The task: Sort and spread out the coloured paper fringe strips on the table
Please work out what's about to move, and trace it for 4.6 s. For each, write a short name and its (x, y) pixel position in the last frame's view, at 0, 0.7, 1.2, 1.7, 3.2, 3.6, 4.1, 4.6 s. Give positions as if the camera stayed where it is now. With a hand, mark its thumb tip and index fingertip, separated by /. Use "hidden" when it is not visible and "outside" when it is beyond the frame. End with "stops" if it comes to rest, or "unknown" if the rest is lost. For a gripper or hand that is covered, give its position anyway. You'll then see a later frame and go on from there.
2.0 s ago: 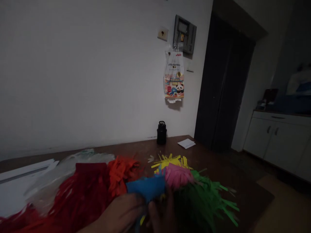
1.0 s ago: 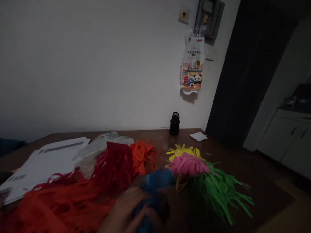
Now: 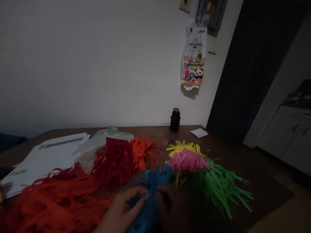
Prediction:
left hand: (150, 195)/(148, 204) (149, 197)/(151, 199) (151, 201)/(146, 205) (152, 202)/(146, 208) (148, 202)/(142, 212) (141, 197)/(137, 206) (143, 204)/(140, 217) unknown
right hand: (161, 193)/(155, 190) (152, 202)/(153, 201) (158, 199)/(154, 200) (156, 201)/(152, 203) (154, 201)/(149, 209) (166, 198)/(162, 201) (154, 204)/(159, 182) (157, 198)/(154, 185)

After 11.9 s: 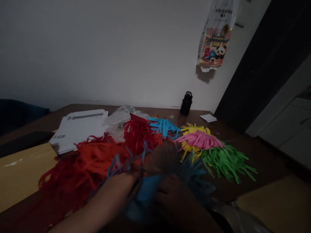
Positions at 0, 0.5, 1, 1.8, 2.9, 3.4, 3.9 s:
blue paper fringe bunch: (148, 191) (153, 191) (153, 192) (148, 190) (155, 189) (151, 191) (150, 191)
left hand: (136, 181)/(140, 181) (143, 197)/(147, 197) unknown
right hand: (155, 198)/(155, 197) (160, 193)/(160, 197) (163, 190)/(165, 194) (153, 188)/(157, 191) (169, 178)/(169, 178) (151, 183)/(153, 184) (155, 185)/(158, 190)

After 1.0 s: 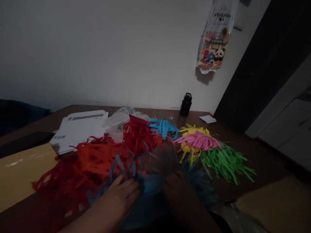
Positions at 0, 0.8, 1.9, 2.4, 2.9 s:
right hand: (162, 191)/(164, 195) (152, 189)/(155, 192) (168, 179)/(169, 179) (150, 184)/(152, 185) (154, 186)/(157, 191)

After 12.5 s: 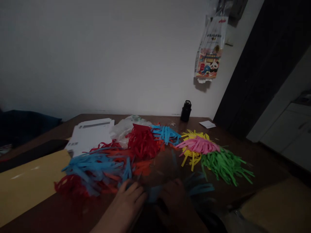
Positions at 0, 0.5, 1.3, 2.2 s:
left hand: (144, 200)/(148, 204) (137, 208)/(141, 208) (137, 202)/(143, 204) (134, 193)/(140, 191)
right hand: (154, 202)/(158, 202) (167, 194)/(169, 199) (156, 194)/(158, 198) (168, 186)/(167, 187)

